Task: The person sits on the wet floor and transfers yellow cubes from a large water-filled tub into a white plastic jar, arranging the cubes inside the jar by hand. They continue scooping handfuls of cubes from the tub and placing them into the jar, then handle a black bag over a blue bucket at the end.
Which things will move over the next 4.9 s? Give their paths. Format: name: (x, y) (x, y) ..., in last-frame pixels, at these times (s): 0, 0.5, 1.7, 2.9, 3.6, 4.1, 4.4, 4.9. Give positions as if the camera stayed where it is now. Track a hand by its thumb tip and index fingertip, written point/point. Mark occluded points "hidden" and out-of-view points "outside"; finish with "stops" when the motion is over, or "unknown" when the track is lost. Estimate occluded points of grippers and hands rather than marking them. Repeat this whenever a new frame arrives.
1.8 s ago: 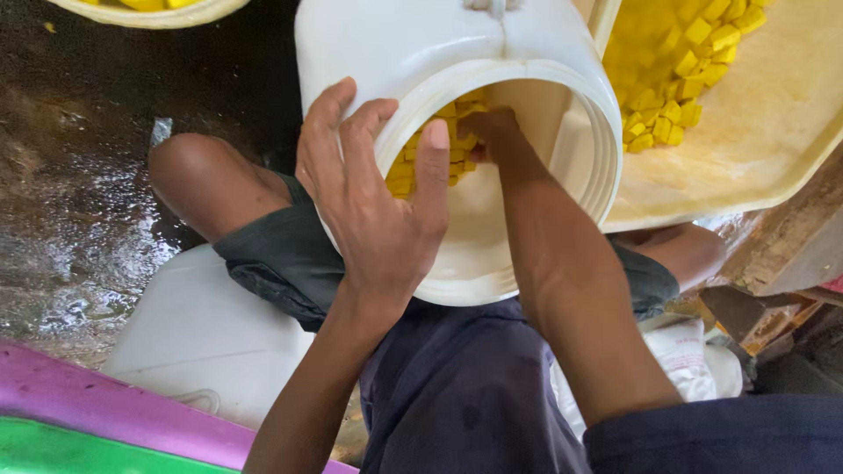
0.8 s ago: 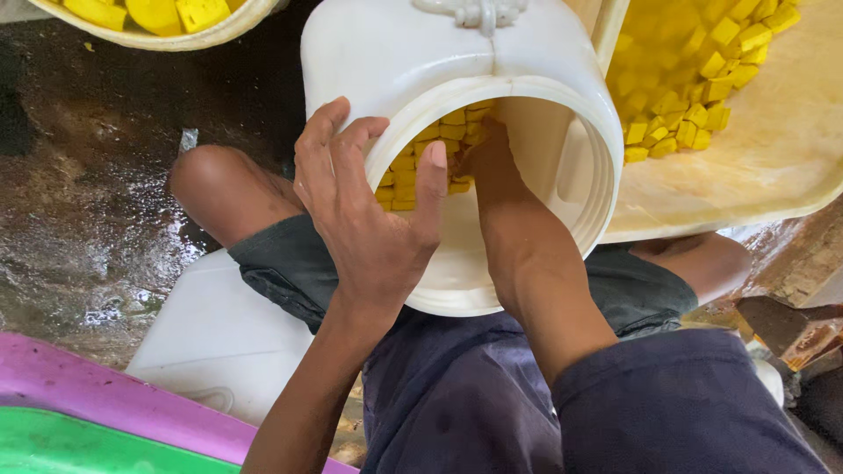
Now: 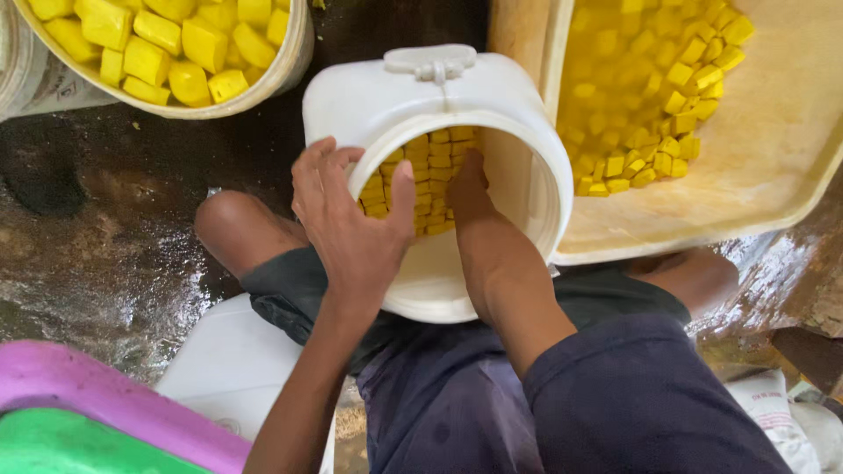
white plastic jar: (437, 178) (436, 179) (402, 181) (402, 181) (402, 181) (397, 166) (395, 174) (392, 220)
bucket with blue lid and black bag cover: hidden hidden (467, 339) (469, 340) (495, 369) stops
left hand: (407, 169)/(358, 150) (394, 161)/(353, 144) (293, 315)/(290, 300) (429, 332)/(401, 330) (467, 369)/(427, 350) (478, 250)/(424, 232) (473, 265)/(426, 252) (455, 317)/(413, 304)
right hand: (444, 163)/(455, 150) (436, 190)/(429, 155) (531, 342)/(536, 307) (519, 353)/(517, 340) (552, 382)/(551, 363) (567, 358)/(569, 342) (561, 374)/(561, 360) (575, 374)/(571, 362)

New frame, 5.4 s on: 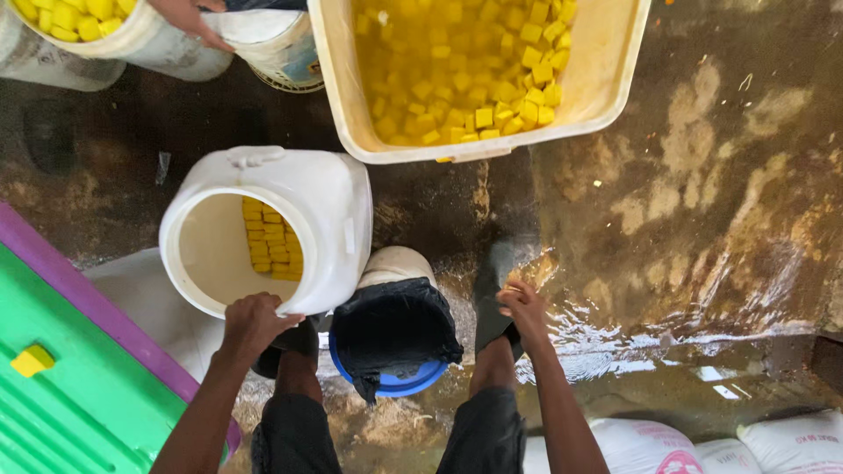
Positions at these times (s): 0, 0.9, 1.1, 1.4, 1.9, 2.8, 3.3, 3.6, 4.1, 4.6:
white plastic jar: (267, 230) (255, 225) (255, 225) (255, 225) (255, 225) (255, 225) (255, 225) (255, 225) (255, 225) (263, 213)
bucket with blue lid and black bag cover: (393, 325) (388, 325) (383, 327) (361, 344) (352, 356) (380, 352) (420, 306) (437, 272) (443, 256) (445, 245)
left hand: (302, 318)/(281, 305) (340, 341)/(331, 323) (336, 353)/(329, 336) (319, 367)/(313, 357) (307, 367)/(291, 349) (336, 377)/(322, 357) (370, 326)/(359, 306) (390, 289)/(376, 267) (384, 282)/(364, 267) (338, 281)/(313, 282)
right hand: (497, 298)/(504, 283) (442, 336)/(452, 313) (438, 331)/(445, 311) (415, 343)/(420, 323) (402, 351)/(412, 328) (433, 342)/(437, 321) (474, 305)/(484, 287) (492, 275)/(498, 259) (484, 256)/(501, 221) (338, 244)/(351, 195)

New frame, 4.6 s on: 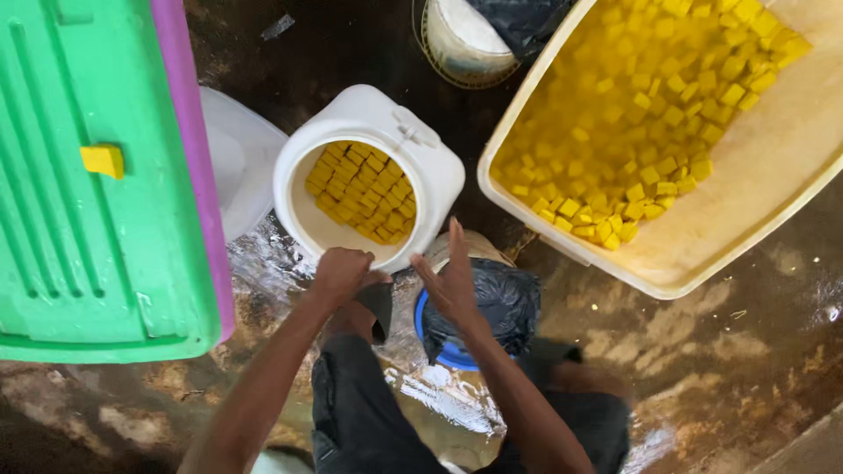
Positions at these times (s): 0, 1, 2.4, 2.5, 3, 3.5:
white plastic jar: (366, 180) (382, 187) (410, 175) stops
left hand: (390, 284)/(365, 265) (425, 245)/(392, 246) (470, 230)/(451, 227) (471, 230)/(452, 227) (446, 310)/(427, 307) (447, 316)/(418, 318)
right hand: (420, 262)/(455, 228) (404, 202)/(397, 143) unknown

